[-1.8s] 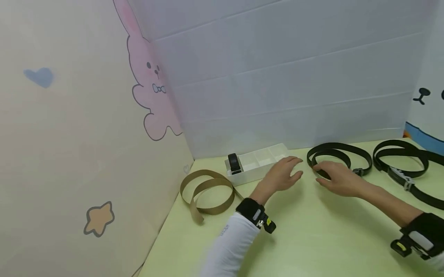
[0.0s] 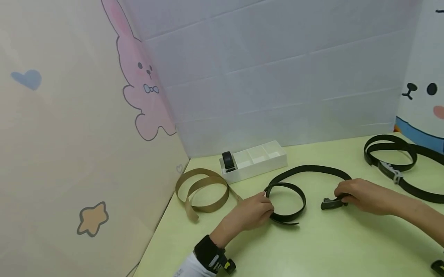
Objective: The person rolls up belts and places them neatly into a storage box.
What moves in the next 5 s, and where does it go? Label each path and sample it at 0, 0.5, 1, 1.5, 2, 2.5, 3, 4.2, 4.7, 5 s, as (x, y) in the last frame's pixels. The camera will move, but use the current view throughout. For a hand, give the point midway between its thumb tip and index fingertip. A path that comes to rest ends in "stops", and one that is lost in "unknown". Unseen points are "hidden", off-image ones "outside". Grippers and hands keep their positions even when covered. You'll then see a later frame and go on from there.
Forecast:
left hand: (272, 212) (262, 210) (251, 204) (273, 193) (267, 199) (268, 209) (277, 215) (256, 212) (257, 207) (259, 210)
right hand: (339, 201) (344, 199) (340, 202) (340, 203) (348, 198) (324, 201) (289, 220) (299, 221) (301, 220) (294, 227)

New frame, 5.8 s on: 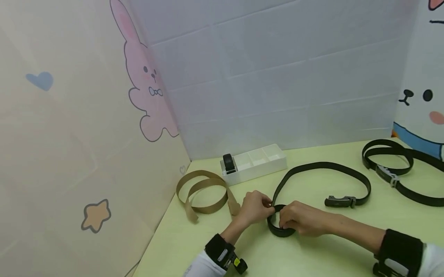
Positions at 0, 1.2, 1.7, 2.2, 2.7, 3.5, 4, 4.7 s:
black belt with dark buckle: (309, 196) (298, 192) (297, 199) (297, 198) (301, 212) (301, 213) (301, 214) (301, 218)
left hand: (273, 207) (265, 195) (270, 195) (273, 197) (276, 198) (278, 198) (304, 243) (255, 198)
right hand: (281, 230) (338, 210) (293, 232) (278, 226) (281, 195) (281, 195) (283, 195) (297, 197)

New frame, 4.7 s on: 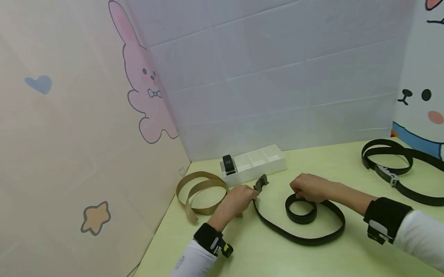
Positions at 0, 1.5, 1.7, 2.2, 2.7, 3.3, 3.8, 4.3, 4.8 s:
black belt with dark buckle: (301, 219) (295, 220) (295, 221) (295, 220) (295, 219) (292, 205) (290, 207) stops
left hand: (254, 198) (280, 190) (284, 201) (286, 205) (283, 206) (271, 202) stops
right hand: (297, 197) (290, 205) (290, 205) (290, 191) (296, 185) (339, 183) (350, 190) unknown

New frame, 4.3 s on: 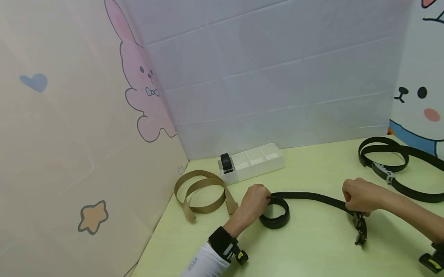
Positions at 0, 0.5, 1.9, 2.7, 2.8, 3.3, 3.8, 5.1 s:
black belt with dark buckle: (289, 208) (288, 207) (286, 209) (298, 203) (300, 202) (305, 198) (307, 201) (299, 211)
left hand: (269, 199) (269, 200) (270, 197) (282, 188) (289, 193) (339, 252) (291, 225) (265, 208)

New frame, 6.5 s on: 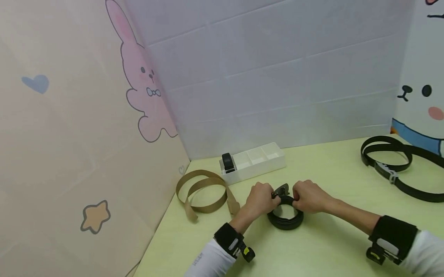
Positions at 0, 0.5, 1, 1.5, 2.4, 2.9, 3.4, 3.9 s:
black belt with dark buckle: (285, 211) (284, 211) (280, 206) (283, 200) (280, 181) (272, 178) (252, 155) (241, 147)
left hand: (273, 201) (275, 202) (281, 191) (282, 184) (273, 177) (269, 177) (250, 159) (240, 150)
right hand: (296, 204) (295, 205) (293, 182) (289, 189) (285, 178) (275, 175) (255, 153) (243, 148)

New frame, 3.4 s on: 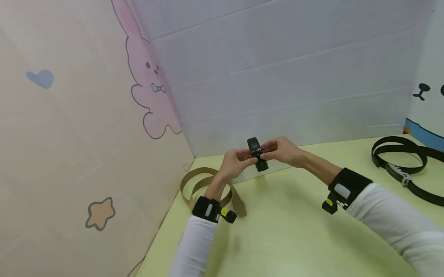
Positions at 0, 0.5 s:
black belt with dark buckle: (257, 155) (246, 145)
left hand: (256, 158) (245, 149)
right hand: (261, 152) (249, 147)

